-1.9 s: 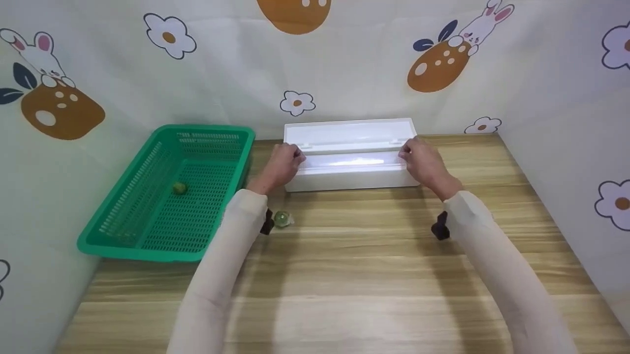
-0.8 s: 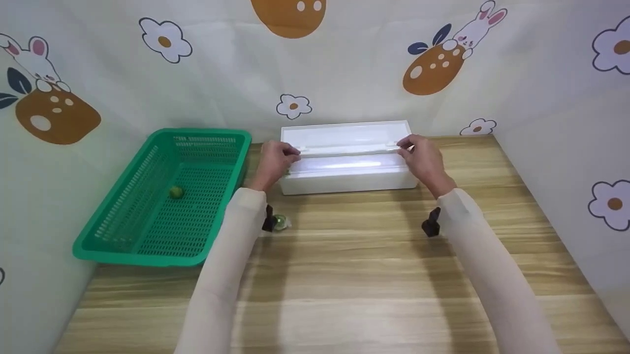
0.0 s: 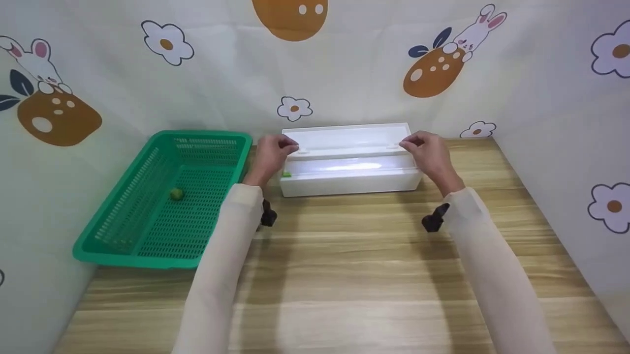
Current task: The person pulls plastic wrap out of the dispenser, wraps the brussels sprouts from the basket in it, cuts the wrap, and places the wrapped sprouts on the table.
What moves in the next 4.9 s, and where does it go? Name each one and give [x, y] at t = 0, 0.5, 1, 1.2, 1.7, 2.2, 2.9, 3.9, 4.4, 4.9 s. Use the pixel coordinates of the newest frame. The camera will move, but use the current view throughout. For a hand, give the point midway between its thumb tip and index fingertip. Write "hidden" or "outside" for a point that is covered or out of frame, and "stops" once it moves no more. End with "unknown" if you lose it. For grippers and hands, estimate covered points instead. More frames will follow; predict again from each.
clear plastic wrap sheet: [348, 157] [350, 149] [351, 140] [351, 136] [353, 126] [355, 120] [357, 124] [360, 174] [359, 204] [357, 216]
left hand: [293, 149] [290, 135] [286, 117] [284, 107] [281, 84] [279, 69] [279, 81] [286, 177] [295, 230] [298, 257]
right hand: [398, 146] [404, 131] [410, 112] [414, 102] [424, 81] [429, 66] [436, 78] [442, 178] [431, 231] [422, 251]

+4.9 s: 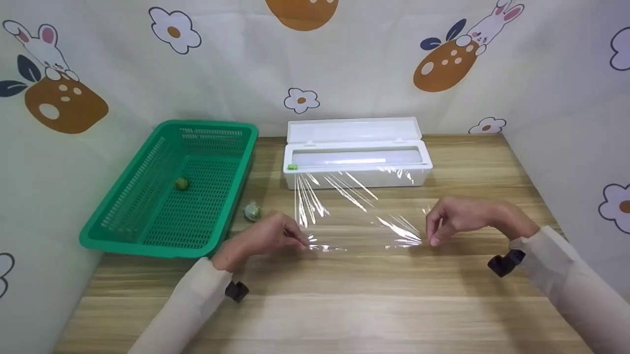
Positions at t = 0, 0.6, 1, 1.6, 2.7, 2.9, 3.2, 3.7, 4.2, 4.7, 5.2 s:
left hand: [302, 250] [300, 257] [304, 256] [301, 253] [246, 181] [222, 164] [201, 154] [175, 148] [160, 147] [164, 166] [173, 182]
right hand: [427, 247] [416, 257] [413, 251] [426, 249] [422, 255] stops

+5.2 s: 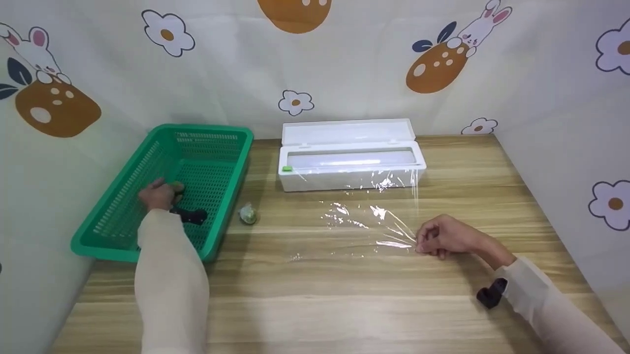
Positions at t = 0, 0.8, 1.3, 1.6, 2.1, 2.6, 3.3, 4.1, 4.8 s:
green brussels sprout: [177, 187] [166, 155] [184, 122] [215, 123] [261, 130] [313, 166] [351, 192] [355, 235] [354, 240]
left hand: [167, 185] [163, 154] [181, 125] [210, 124] [257, 131] [308, 167] [348, 197] [353, 239] [340, 242]

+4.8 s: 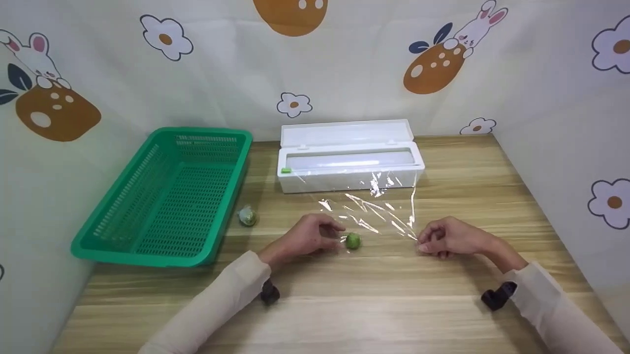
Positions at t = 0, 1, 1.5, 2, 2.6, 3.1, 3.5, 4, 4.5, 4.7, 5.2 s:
green brussels sprout: [352, 241] [352, 241] [352, 241] [352, 235] [353, 234] [352, 234] [353, 234] [354, 233] [353, 228] [354, 226] [354, 221]
left hand: [339, 243] [296, 259] [294, 248] [294, 236] [300, 227] [336, 239] [346, 239] [347, 236] [346, 224] stops
right hand: [418, 251] [407, 257] [405, 247] [403, 241] [400, 233] [363, 242] [350, 239] [352, 234] [351, 230] stops

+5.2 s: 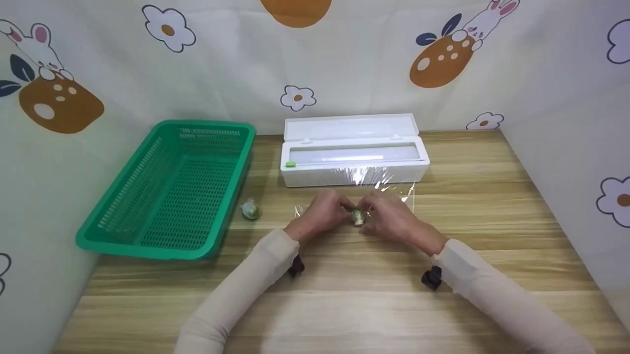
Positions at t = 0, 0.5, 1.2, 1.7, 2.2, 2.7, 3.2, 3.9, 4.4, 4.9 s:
green brussels sprout: [357, 216] [353, 207] [353, 201] [353, 195] [351, 193] stops
left hand: [354, 218] [350, 214] [349, 202] [345, 198] [343, 194] [317, 179] [287, 171] stops
right hand: [356, 223] [351, 211] [352, 203] [351, 200] [349, 196] stops

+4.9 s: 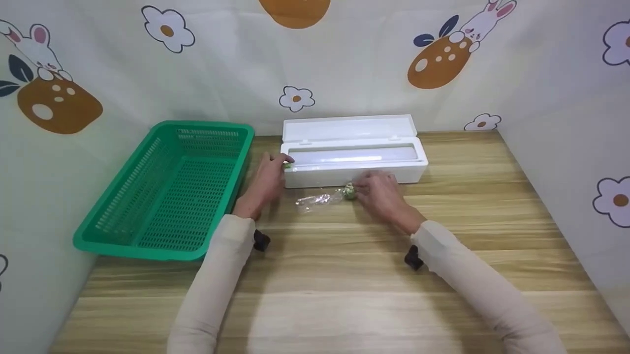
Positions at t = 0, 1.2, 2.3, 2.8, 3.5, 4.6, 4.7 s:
green slide cutter: [286, 165] [286, 165] [285, 166] [287, 165] [345, 163] [416, 162] [417, 161]
right hand: [349, 194] [294, 158] [280, 168] [283, 169] [345, 165] [419, 170] [421, 169]

